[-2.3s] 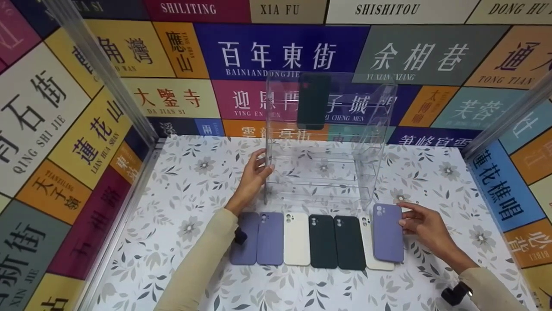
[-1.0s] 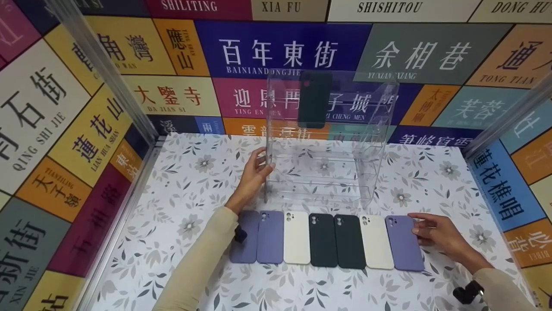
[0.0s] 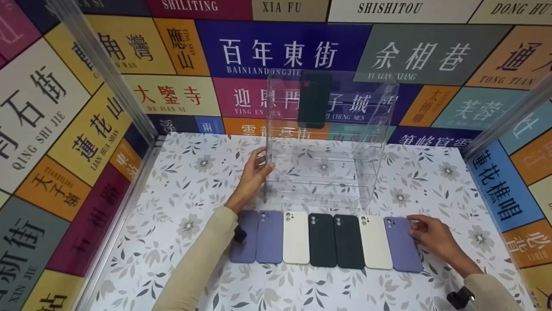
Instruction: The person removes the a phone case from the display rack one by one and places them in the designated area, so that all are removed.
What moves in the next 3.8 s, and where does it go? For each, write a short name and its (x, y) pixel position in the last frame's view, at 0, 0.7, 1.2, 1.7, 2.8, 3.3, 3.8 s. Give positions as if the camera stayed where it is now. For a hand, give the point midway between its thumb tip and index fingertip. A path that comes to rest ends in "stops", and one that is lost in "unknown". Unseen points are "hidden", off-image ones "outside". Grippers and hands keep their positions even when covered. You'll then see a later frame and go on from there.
right hand: (413, 221) (407, 222) (413, 194) (420, 161) (386, 119) (365, 106) (349, 95)

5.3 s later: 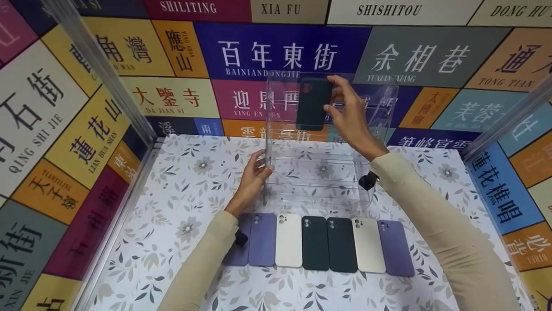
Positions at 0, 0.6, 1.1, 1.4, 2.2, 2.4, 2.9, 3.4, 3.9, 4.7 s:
dark green phone case: (314, 104) (329, 95) (339, 115) (346, 127) (344, 159) (345, 167) (351, 182) (361, 199) (380, 211) (417, 233)
right hand: (332, 88) (350, 83) (362, 101) (368, 113) (364, 143) (365, 152) (370, 168) (380, 183) (399, 193) (430, 210)

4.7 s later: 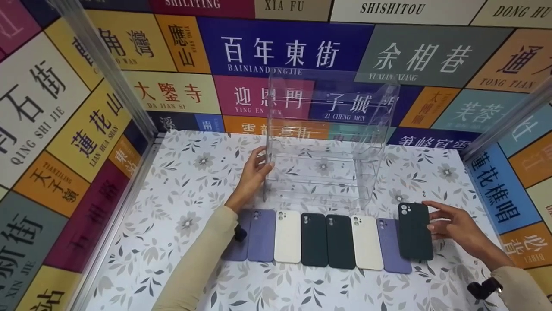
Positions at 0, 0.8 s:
dark green phone case: (415, 232) (423, 245)
right hand: (428, 209) (434, 223)

